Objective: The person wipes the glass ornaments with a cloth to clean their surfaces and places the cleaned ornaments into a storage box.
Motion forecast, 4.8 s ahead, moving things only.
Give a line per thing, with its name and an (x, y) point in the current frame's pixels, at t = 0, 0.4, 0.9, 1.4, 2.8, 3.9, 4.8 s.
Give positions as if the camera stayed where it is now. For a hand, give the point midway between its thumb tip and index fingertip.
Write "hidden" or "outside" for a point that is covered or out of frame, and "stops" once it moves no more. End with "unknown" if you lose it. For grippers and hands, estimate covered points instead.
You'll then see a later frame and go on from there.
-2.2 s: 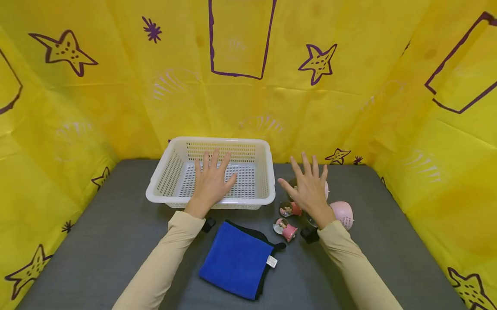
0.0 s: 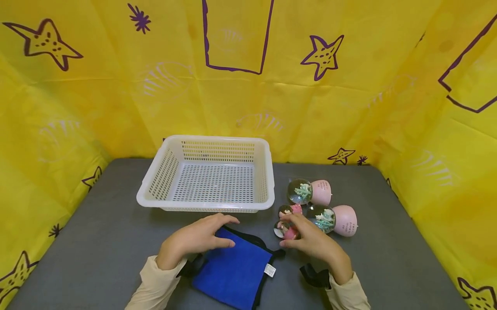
blue cloth with black trim: (235, 268) (234, 268) (236, 270) (243, 230) (251, 220) (247, 238) (247, 241)
small snow globe with bright pink base: (286, 231) (286, 230) (287, 229) (299, 216) (282, 222) hidden (271, 223)
left hand: (234, 235) (231, 238) (233, 249) (229, 225) (248, 221) (250, 213) (253, 218)
right hand: (278, 234) (280, 233) (283, 232) (294, 217) (275, 221) (262, 237) (267, 228)

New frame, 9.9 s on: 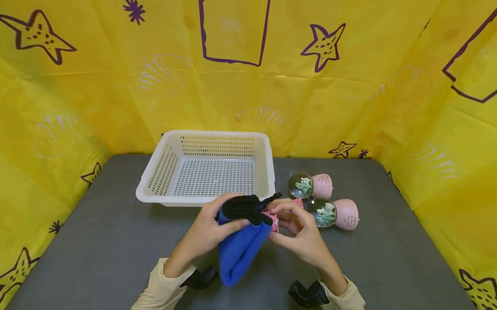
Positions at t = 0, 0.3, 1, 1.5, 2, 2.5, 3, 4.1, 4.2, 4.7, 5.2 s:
blue cloth with black trim: (242, 237) (247, 239) (247, 239) (247, 238) (249, 238) (244, 236) (248, 239) (251, 237) (251, 234) (250, 227) (248, 232)
small snow globe with bright pink base: (269, 220) (267, 221) (268, 217) (268, 219) (268, 217) (268, 220) (266, 218) (268, 211) (269, 211) (273, 206) (271, 210)
left hand: (245, 212) (252, 221) (249, 219) (252, 219) (251, 222) (247, 216) (252, 220) (252, 212) (250, 210) (248, 209) (250, 215)
right hand: (267, 226) (268, 229) (263, 223) (267, 225) (266, 218) (267, 225) (265, 223) (272, 225) (272, 224) (274, 210) (275, 204)

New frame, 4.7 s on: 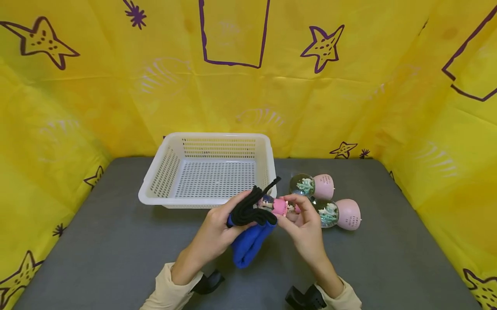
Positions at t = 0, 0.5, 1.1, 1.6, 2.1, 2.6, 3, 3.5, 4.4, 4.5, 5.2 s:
blue cloth with black trim: (252, 227) (250, 232) (252, 239) (247, 229) (238, 219) (250, 228) (252, 238) (254, 231) (249, 233) (248, 234) (251, 230)
small snow globe with bright pink base: (275, 206) (273, 210) (273, 214) (280, 208) (277, 209) (274, 218) stops
left hand: (250, 209) (252, 215) (256, 221) (246, 208) (234, 199) (250, 211) (257, 219) (255, 218) stops
right hand: (276, 210) (276, 205) (275, 209) (280, 208) (274, 207) (267, 221) (267, 226) (265, 221) (264, 225) (264, 228) (265, 220)

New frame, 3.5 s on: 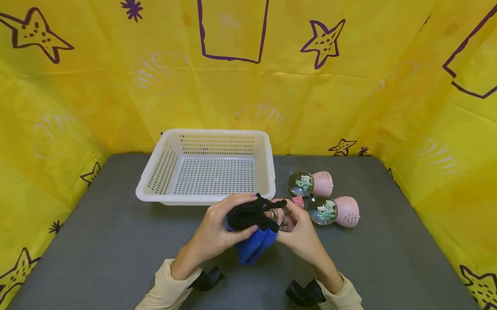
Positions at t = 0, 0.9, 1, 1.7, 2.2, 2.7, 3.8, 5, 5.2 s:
blue cloth with black trim: (252, 228) (247, 230) (247, 231) (250, 227) (245, 236) (246, 222) (245, 227) (241, 232) (241, 230)
left hand: (254, 215) (249, 213) (249, 213) (251, 214) (246, 209) (247, 215) (246, 212) (243, 205) (242, 205)
right hand: (264, 219) (263, 222) (263, 225) (264, 218) (264, 226) (264, 222) (261, 220) (257, 229) (256, 222)

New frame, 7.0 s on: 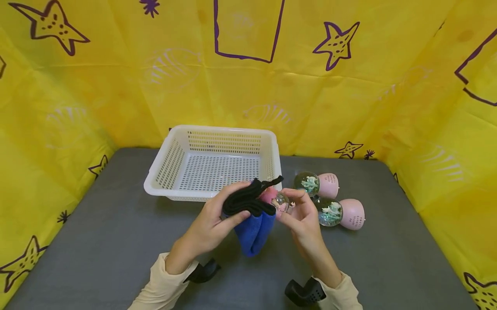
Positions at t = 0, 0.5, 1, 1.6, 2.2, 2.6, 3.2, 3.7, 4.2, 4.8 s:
blue cloth with black trim: (251, 216) (214, 191) (207, 192) (209, 194) (209, 197) (211, 197) (220, 203) stops
small snow globe with bright pink base: (276, 199) (265, 173) (249, 173) (245, 183) stops
left hand: (245, 199) (199, 173) (193, 171) (195, 171) (195, 169) (197, 170) (211, 176) (213, 177) stops
right hand: (276, 205) (268, 176) (246, 173) (241, 180) (245, 171) (271, 174) (285, 198) (286, 205) (287, 206) (284, 202)

